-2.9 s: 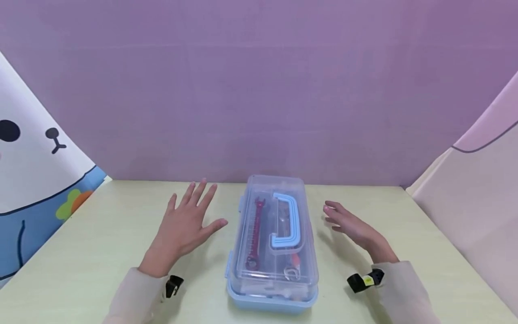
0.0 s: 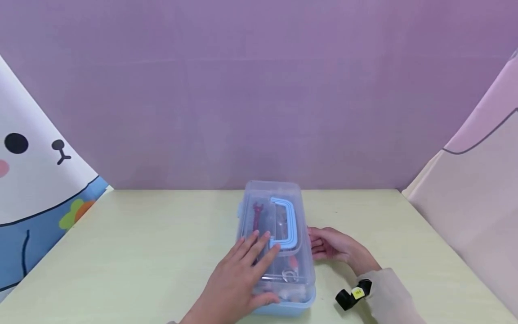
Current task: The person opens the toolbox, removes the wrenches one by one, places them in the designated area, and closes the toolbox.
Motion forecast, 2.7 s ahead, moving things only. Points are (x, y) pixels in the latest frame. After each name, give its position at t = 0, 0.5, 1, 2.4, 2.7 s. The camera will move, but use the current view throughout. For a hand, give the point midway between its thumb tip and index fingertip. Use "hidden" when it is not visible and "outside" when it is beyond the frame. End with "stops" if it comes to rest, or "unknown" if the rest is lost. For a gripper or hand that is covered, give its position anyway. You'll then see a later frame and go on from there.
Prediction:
right hand: (302, 238) (305, 238) (304, 239) (310, 240) (314, 243)

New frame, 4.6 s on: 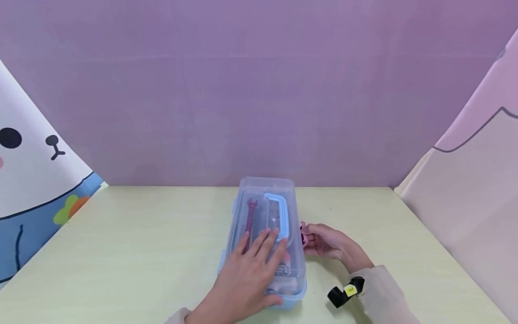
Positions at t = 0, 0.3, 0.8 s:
left hand: (284, 270) (281, 265) (276, 258)

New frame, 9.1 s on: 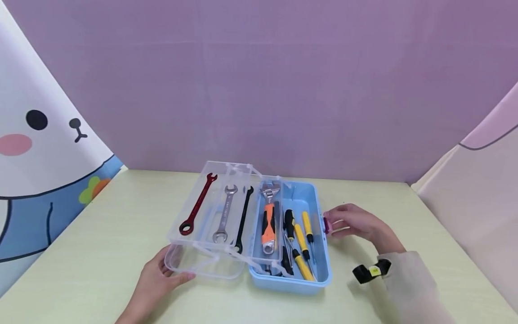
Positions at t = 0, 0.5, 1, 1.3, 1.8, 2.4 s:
right hand: (323, 218) (323, 196) (300, 186) (285, 188) (267, 196) (262, 203)

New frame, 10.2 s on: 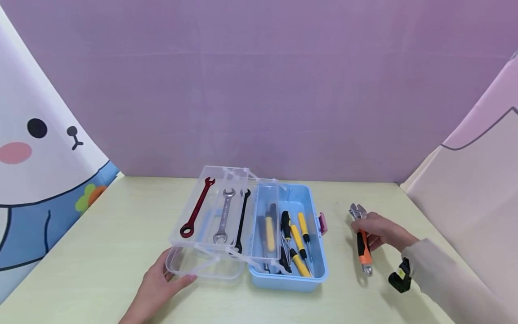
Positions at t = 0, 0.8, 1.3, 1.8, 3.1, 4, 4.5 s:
orange-handled adjustable wrench: (362, 239) (347, 243) (343, 243) (343, 244) stops
right hand: (357, 234) (342, 235) (339, 236) (337, 236) (337, 238) (339, 234) (339, 226)

